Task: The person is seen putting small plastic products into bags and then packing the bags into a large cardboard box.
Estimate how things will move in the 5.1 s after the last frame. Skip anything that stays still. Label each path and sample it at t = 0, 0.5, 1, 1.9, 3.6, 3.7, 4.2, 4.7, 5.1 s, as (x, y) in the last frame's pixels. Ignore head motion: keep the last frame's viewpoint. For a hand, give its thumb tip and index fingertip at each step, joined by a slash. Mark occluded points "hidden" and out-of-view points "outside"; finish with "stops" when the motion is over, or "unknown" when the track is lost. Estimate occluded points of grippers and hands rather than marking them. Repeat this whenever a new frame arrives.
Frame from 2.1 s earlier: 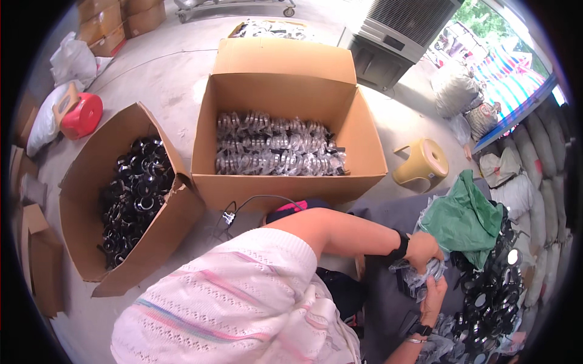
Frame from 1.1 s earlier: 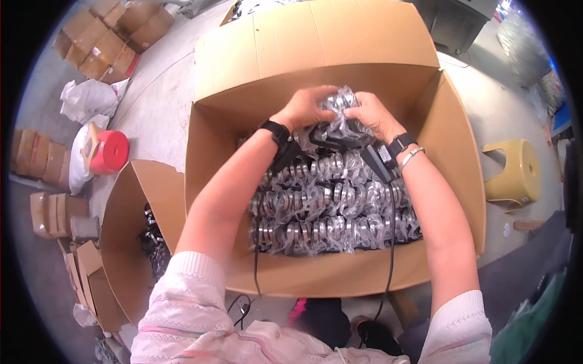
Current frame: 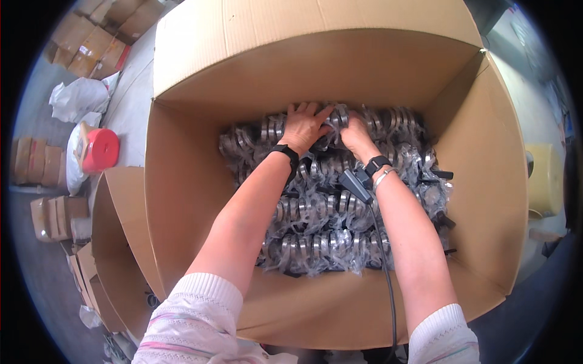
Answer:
bundle of bagged metal rings: (337, 124) (340, 124) (363, 132) (363, 132) hidden hidden hidden hidden hidden
left hand: (329, 130)/(333, 107) (326, 130)/(331, 106) (334, 132)/(337, 107) (373, 143)/(383, 133) outside stops
right hand: (343, 127)/(343, 110) (341, 136)/(353, 109) (413, 128)/(408, 106) (441, 188)/(438, 151) unknown

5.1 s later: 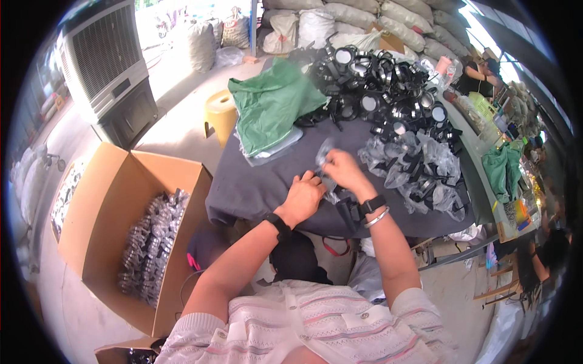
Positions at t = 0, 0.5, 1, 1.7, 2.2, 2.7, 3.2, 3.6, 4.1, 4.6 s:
bagged metal ring with black handle: (328, 173) (327, 177) (324, 186) (319, 192) (319, 191) (319, 192) (319, 189) stops
bagged metal ring with black handle: hidden hidden (373, 153) (378, 151) (358, 137) (330, 186) (329, 184) (336, 181) (334, 181) (332, 180)
bagged metal ring with black handle: hidden hidden hidden hidden hidden (375, 156) (375, 156) (375, 151) (361, 141) (340, 171)
left hand: (320, 198)/(323, 191) (318, 167)/(313, 166) (326, 189)/(311, 163) (319, 184)/(318, 166) (319, 184)/(317, 163) (322, 184)/(318, 158) (323, 178)/(318, 155) stops
right hand: (323, 164)/(329, 163) (318, 155)/(316, 164) (325, 165)/(318, 169) (375, 144)/(376, 144) (348, 147)/(352, 145) (321, 159)/(319, 166) (318, 160)/(321, 168) (372, 156)/(373, 156) (359, 142)/(365, 142) (322, 152)/(322, 158)

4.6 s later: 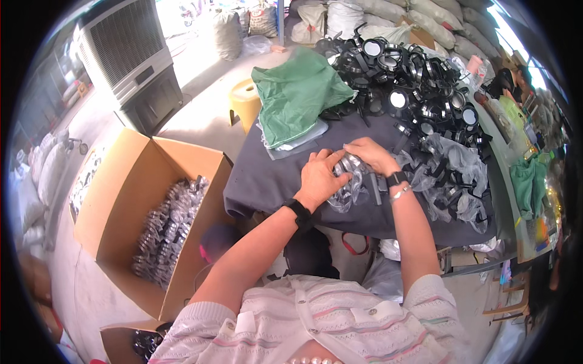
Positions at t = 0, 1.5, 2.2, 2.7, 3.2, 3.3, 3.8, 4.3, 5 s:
bagged metal ring with black handle: (342, 184) (341, 171) (347, 176) (355, 171) (236, 146) (187, 150) (140, 184) (164, 197) (164, 204)
left hand: (347, 175)/(342, 150) (342, 174)/(339, 149) (344, 177)/(341, 149) (350, 173)/(349, 149) (226, 151)/(216, 127) (181, 155)/(171, 134) (140, 185)/(132, 174) (164, 200)/(157, 191) (168, 210)/(157, 201)
right hand: (345, 147)/(344, 154) (353, 168)/(344, 157) (356, 149)/(352, 149) (364, 165)/(354, 154) (242, 141)/(232, 130) (193, 145)/(186, 137) (145, 179)/(139, 177) (167, 195)/(163, 192) (165, 204)/(163, 202)

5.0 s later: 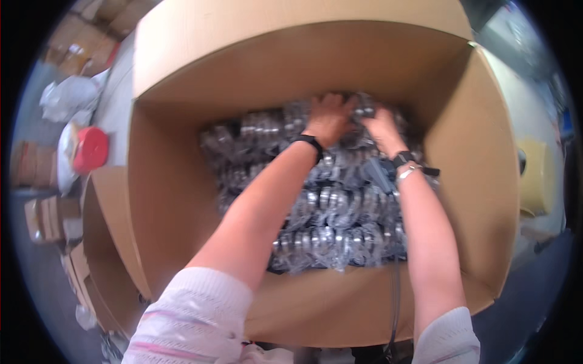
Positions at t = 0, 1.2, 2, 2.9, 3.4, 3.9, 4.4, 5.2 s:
left hand: (353, 130)/(356, 100) (305, 134)/(300, 109) (342, 124)/(338, 110) (338, 124)/(345, 105) (342, 118)/(347, 89) (488, 361)/(502, 353) outside outside
right hand: (362, 119)/(360, 109) (364, 120)/(371, 105) (371, 116)/(375, 101) (389, 119)/(393, 103) (484, 44)/(461, 19) unknown

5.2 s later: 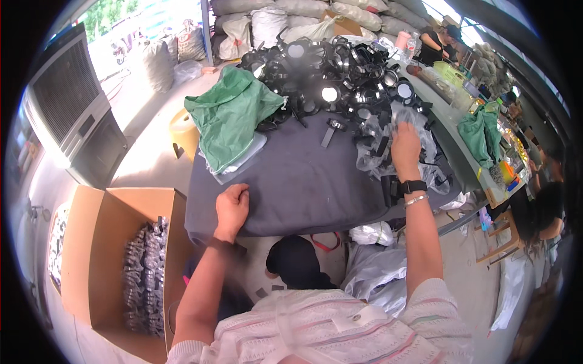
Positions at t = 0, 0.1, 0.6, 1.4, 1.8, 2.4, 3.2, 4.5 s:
bagged metal ring with black handle: (404, 120) (388, 117) (312, 200) (307, 197) (307, 196) (305, 192) (307, 191) (309, 180)
bagged metal ring with black handle: hidden hidden (370, 152) (310, 164) (319, 196) (316, 192) (314, 190) hidden
bagged metal ring with black handle: hidden hidden hidden (374, 154) (374, 154) (315, 172) (322, 183) hidden
bagged metal ring with black handle: hidden hidden hidden hidden hidden (387, 147) (390, 142) (322, 171)
left hand: (245, 192)/(245, 187) (250, 191)/(248, 181) (314, 191)/(309, 174) (305, 185)/(294, 158) (308, 190)/(302, 167) (305, 186)/(297, 164) (308, 185)/(301, 163) (306, 183)/(301, 161)
right hand: (396, 132)/(398, 130) (379, 135)/(383, 134) (326, 166)/(324, 160) (313, 162)/(315, 160) (343, 140)/(346, 139) (309, 170)/(317, 171) (391, 133)/(392, 134) (320, 158)/(318, 163)

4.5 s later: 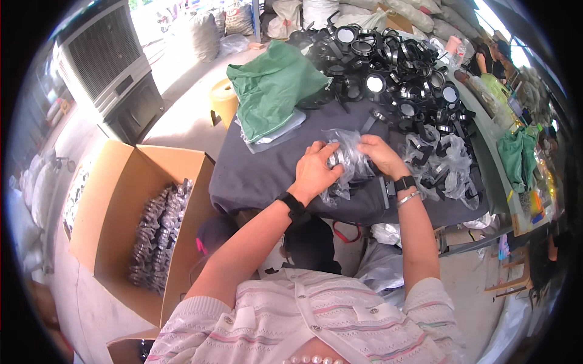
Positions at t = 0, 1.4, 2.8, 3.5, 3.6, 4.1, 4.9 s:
bagged metal ring with black handle: (343, 165) (290, 147) (162, 182) (167, 186) stops
left hand: (339, 167)/(338, 145) (284, 159)/(276, 130) (160, 184)/(152, 180) (166, 191)/(158, 185) (167, 192)/(158, 184) (166, 193)/(157, 185) (165, 199)/(158, 189)
right hand: (357, 145)/(354, 150) (299, 147)/(287, 139) (162, 181)/(162, 177) (174, 183)/(170, 178) (174, 181)/(170, 177) (172, 181)/(171, 180) (173, 181)/(174, 182)

